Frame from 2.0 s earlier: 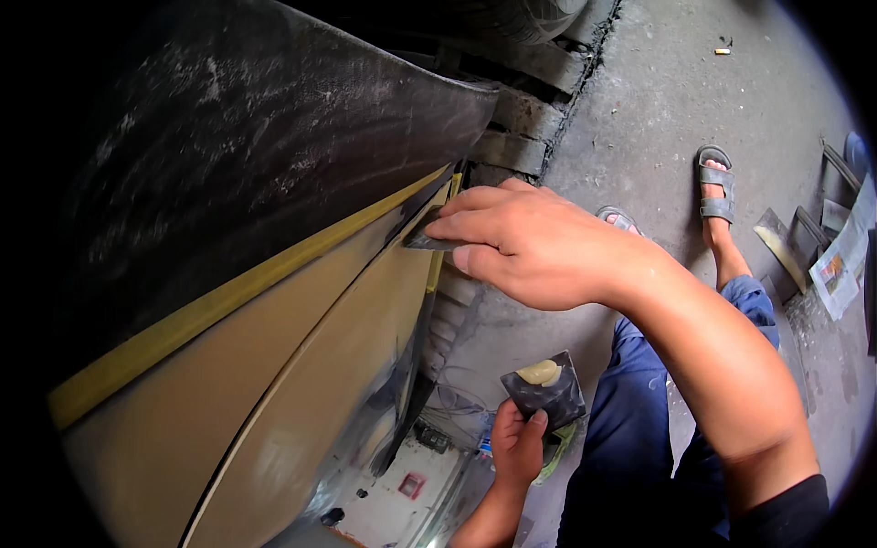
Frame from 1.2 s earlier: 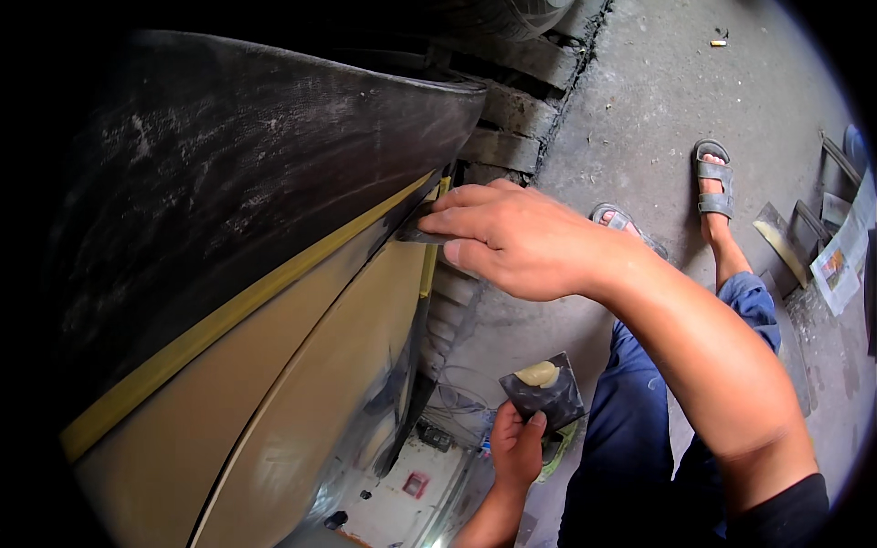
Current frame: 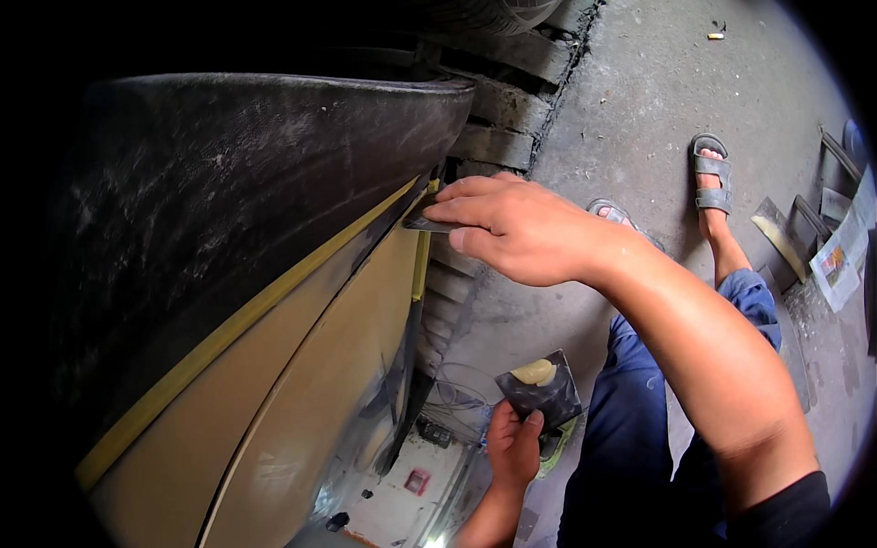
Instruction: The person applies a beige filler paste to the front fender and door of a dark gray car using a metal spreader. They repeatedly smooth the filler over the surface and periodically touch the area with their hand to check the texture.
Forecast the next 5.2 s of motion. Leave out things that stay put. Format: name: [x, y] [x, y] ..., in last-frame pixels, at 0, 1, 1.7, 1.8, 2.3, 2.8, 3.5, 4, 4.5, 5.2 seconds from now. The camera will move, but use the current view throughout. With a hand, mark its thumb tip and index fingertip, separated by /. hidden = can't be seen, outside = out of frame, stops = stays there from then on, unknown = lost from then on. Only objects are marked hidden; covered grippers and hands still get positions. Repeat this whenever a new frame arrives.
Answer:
small metal spreader: [432, 218] [387, 279] [370, 299] [366, 304] [352, 323] [336, 348] [308, 388] [297, 399] [496, 410] [375, 383]
wide metal spreader with beige filler: hidden [548, 396] [562, 415] [562, 417] hidden hidden hidden hidden [471, 408] [464, 408]
right hand: [463, 234]/[437, 212] [426, 312]/[396, 276] [417, 339]/[385, 296] [411, 344]/[379, 299] [398, 365]/[367, 315] [384, 399]/[357, 344] [360, 444]/[332, 386] [348, 455]/[320, 399] [548, 466]/[507, 417] [449, 436]/[401, 388]

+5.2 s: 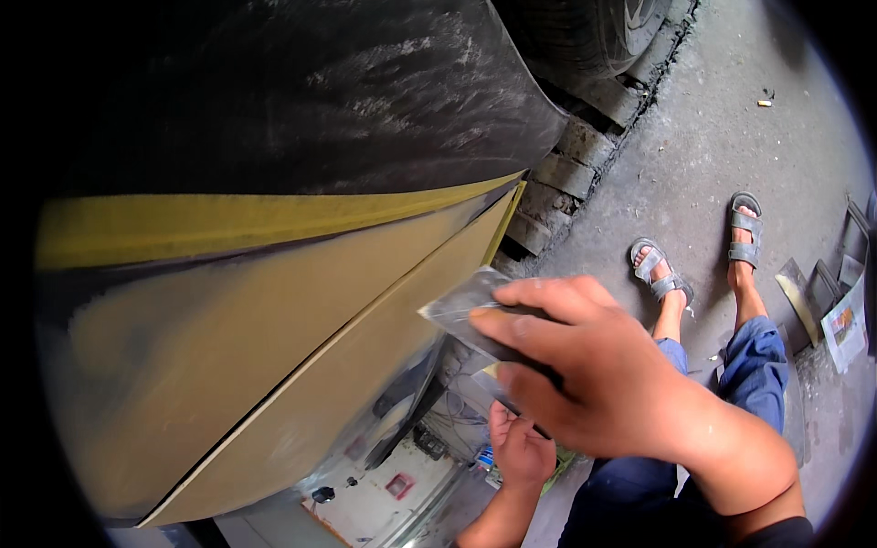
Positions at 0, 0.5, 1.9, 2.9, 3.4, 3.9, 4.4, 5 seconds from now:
small metal spreader: [476, 312] [426, 310] [509, 231] [521, 230] [509, 222] [554, 364] [533, 210] [501, 217]
wide metal spreader with beige filler: [504, 388] hidden [547, 386] [549, 386] [549, 387] [504, 361] [516, 374] [517, 381]
left hand: [528, 412]/[517, 382] [546, 401]/[540, 373] [542, 411]/[530, 378] [545, 411]/[531, 374] [545, 412]/[534, 375] [520, 393]/[496, 344] [515, 402]/[493, 358] [518, 408]/[499, 365]
right hand: [527, 370]/[498, 320] [466, 376]/[443, 320] [529, 261]/[517, 233] [545, 259]/[529, 233] [534, 243]/[514, 226] [606, 395]/[574, 360] [558, 235]/[537, 210] [533, 242]/[509, 221]

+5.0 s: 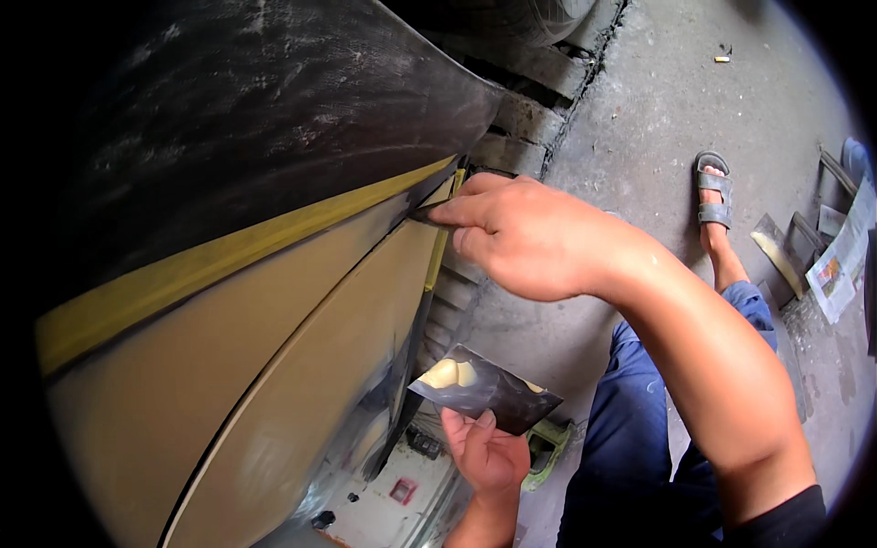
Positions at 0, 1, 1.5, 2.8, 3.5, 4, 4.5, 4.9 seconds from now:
small metal spreader: [434, 215] [419, 241] [436, 275] [385, 290] [528, 406] [401, 305] [388, 326] [387, 294]
wide metal spreader with beige filler: [484, 389] [489, 398] [485, 402] [484, 414] [427, 433] [385, 499] [351, 528] [355, 508]
left hand: [489, 419]/[463, 374] [491, 426]/[465, 386] [488, 429]/[461, 387] [497, 435]/[470, 398] [437, 472]/[393, 417] [385, 519]/[330, 481] [363, 538]/[307, 507] [366, 522]/[314, 489]
right hand: [474, 238]/[446, 218] [460, 276]/[438, 245] [486, 322]/[447, 276] [429, 346]/[401, 289] [572, 452]/[541, 428] [400, 361]/[407, 288] [403, 393]/[398, 314] [395, 346]/[397, 278]

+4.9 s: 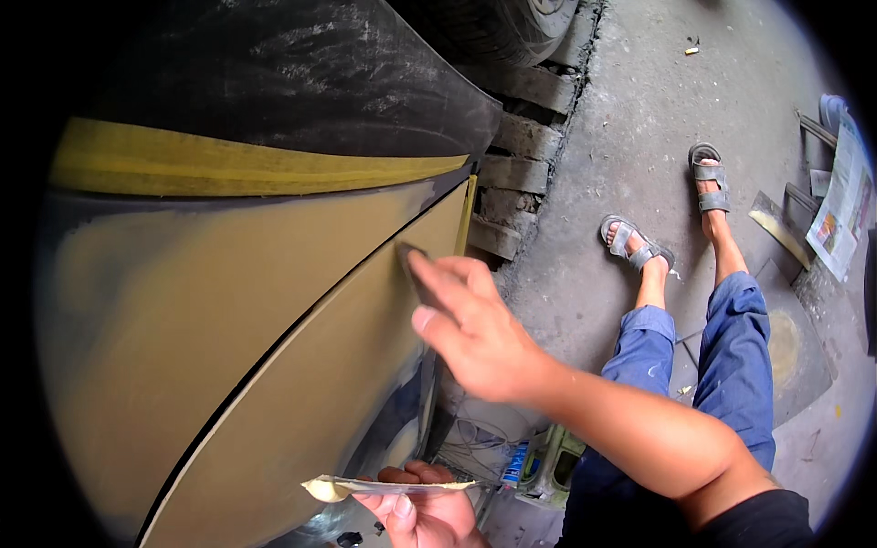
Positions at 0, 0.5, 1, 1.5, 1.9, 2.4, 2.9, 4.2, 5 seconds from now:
small metal spreader: [418, 274] [519, 381] [772, 506] hidden hidden hidden hidden hidden hidden
wide metal spreader with beige filler: [388, 486] [448, 448] outside hidden hidden hidden hidden hidden hidden
left hand: [399, 503]/[346, 467] [450, 485]/[412, 433] outside unknown
right hand: [427, 317]/[425, 264] [582, 443]/[527, 394] [760, 542]/[745, 512] unknown

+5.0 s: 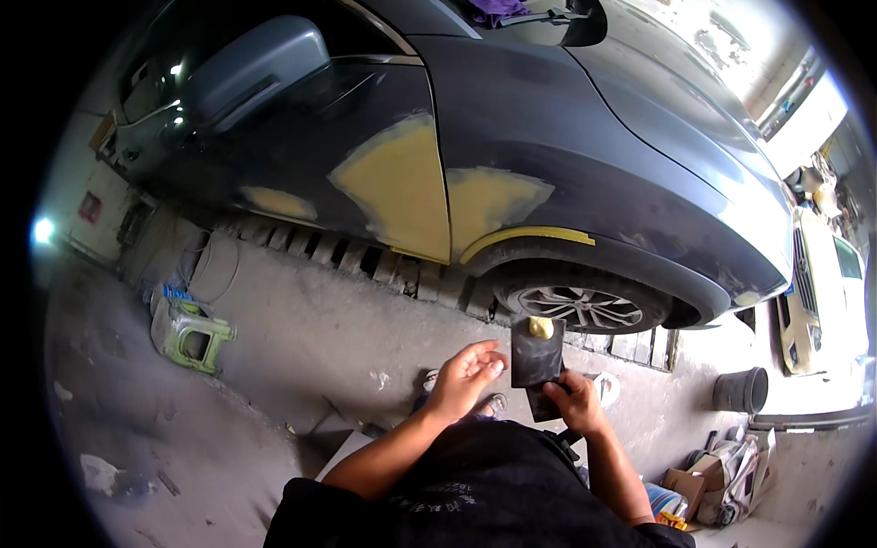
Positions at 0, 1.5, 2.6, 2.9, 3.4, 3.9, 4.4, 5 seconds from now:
small metal spreader: [544, 400] [634, 399] [685, 346] [695, 346] [701, 353] [694, 348] [699, 351] [688, 334]
wide metal spreader with beige filler: [537, 352] [654, 353] [706, 303] [715, 301] [722, 307] [713, 300] [720, 308] [710, 287]
left hand: [496, 363]/[498, 345] [480, 251]/[487, 253] [441, 229]/[454, 217] [477, 196]/[459, 210] [456, 201]/[452, 216] [553, 183]/[505, 181] [495, 188]/[459, 197] [481, 106]/[424, 109]
right hand: [546, 388]/[553, 390] [643, 387]/[646, 398] [699, 336]/[698, 347] [707, 334]/[704, 339] [715, 341]/[711, 340] [708, 335]/[704, 333] [711, 340]/[708, 342] [701, 320]/[697, 325]

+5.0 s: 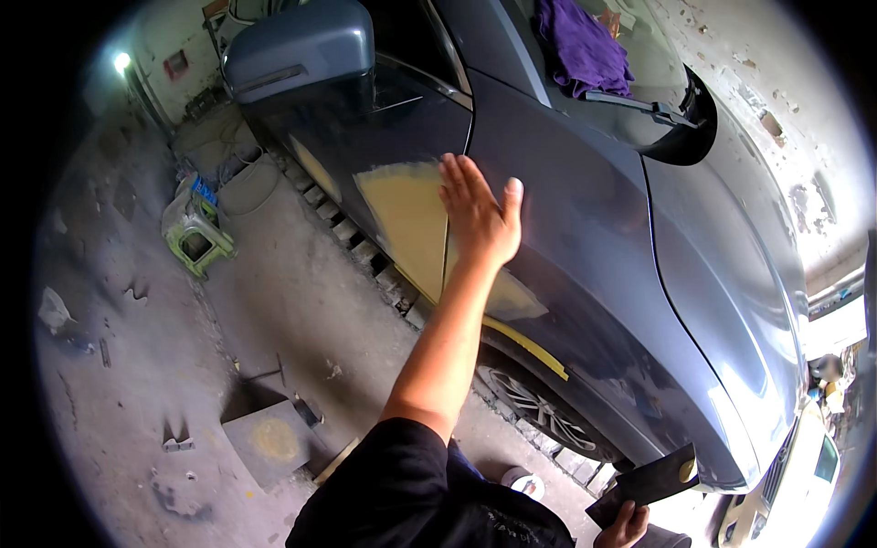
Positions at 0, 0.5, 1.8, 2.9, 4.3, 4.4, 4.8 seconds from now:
small metal spreader: [608, 507] [615, 500] [604, 513] [590, 512] [583, 522] stops
wide metal spreader with beige filler: [659, 475] [671, 471] [661, 486] [647, 486] [641, 503] stops
left hand: [515, 184]/[458, 157] [416, 156]/[387, 153] [382, 161]/[380, 179] [378, 162]/[363, 173] [426, 163]/[423, 154] [447, 170]/[450, 150] [591, 403]/[631, 352]
right hand: [630, 502]/[624, 503] [628, 500]/[635, 491] [623, 510]/[622, 509] [611, 513]/[612, 509] [604, 525]/[598, 529] stops

